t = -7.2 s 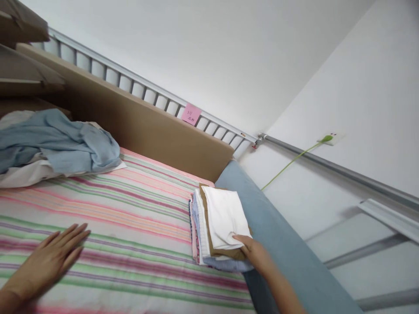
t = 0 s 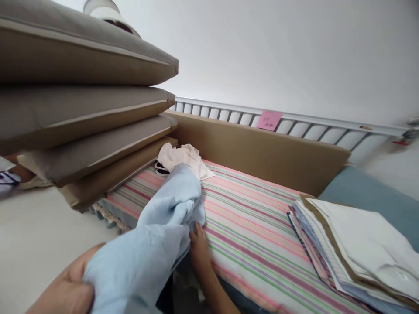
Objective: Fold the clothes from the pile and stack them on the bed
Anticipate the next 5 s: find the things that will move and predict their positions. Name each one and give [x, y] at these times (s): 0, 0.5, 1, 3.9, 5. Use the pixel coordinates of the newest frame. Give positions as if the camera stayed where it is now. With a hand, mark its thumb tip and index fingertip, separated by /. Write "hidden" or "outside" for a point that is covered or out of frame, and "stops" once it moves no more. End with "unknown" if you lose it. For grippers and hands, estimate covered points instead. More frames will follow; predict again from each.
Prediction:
light blue shirt: [154, 240] [193, 236] [198, 237] [225, 198] [219, 213]
left hand: [92, 282]/[109, 226] [164, 216]/[162, 219] [187, 209]/[186, 200] [165, 191]/[162, 192] [181, 232]/[187, 224]
right hand: [189, 239]/[185, 231] [256, 231]/[253, 235] [264, 268]/[261, 260] [273, 275]/[262, 265] [248, 262]/[246, 251]

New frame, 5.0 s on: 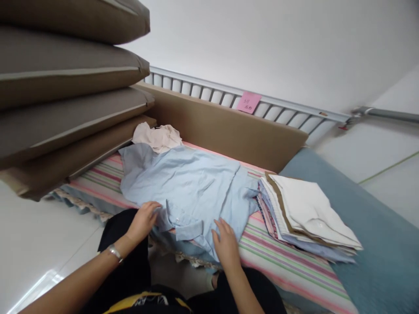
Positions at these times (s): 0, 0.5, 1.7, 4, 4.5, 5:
light blue shirt: [193, 192] [192, 190] [191, 200] [197, 183] [191, 190] hidden
right hand: [215, 230]/[215, 221] [195, 233]/[195, 230] [205, 244]/[203, 253] [215, 220]/[213, 227] [211, 234]/[210, 237] unknown

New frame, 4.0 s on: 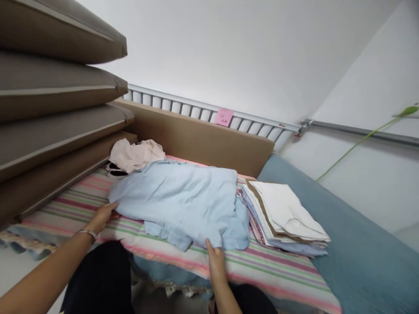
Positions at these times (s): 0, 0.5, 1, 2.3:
light blue shirt: [183, 201] [178, 210] hidden [183, 215]
left hand: [122, 204]/[118, 205] [112, 203]/[109, 203] [162, 217]/[165, 211] [179, 232]/[183, 221]
right hand: [205, 239]/[204, 247] [202, 257]/[201, 260] unknown

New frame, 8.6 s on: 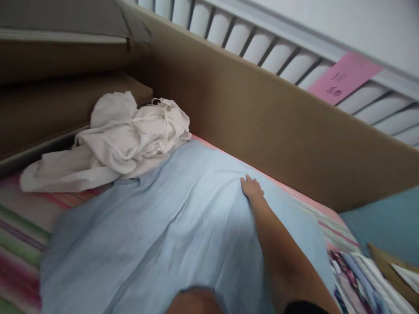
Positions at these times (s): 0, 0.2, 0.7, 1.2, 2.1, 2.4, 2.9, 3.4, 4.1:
light blue shirt: [190, 235] [199, 244] [199, 244] [199, 244] [209, 241] [216, 246] [197, 238] [197, 243] [192, 234]
left hand: outside outside [185, 303]/[192, 276] unknown
right hand: [239, 179]/[244, 176] [226, 197]/[225, 187] outside outside outside outside outside outside outside

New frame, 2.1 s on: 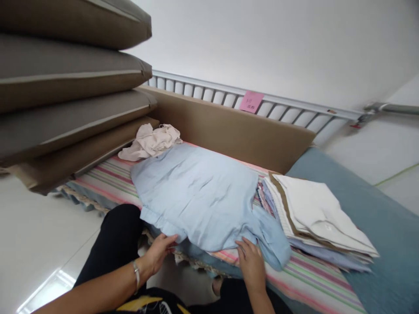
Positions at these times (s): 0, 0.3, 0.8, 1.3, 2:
light blue shirt: [200, 196] [204, 199] [193, 197] [193, 199] [192, 203]
left hand: [178, 235]/[176, 234] [179, 237]/[178, 236] [174, 238]/[174, 242] [175, 238]/[171, 242] [198, 215]/[202, 204]
right hand: [239, 246]/[236, 241] [246, 253]/[241, 248] [249, 252]/[244, 255] [214, 223]/[217, 214] [262, 220]/[264, 213]

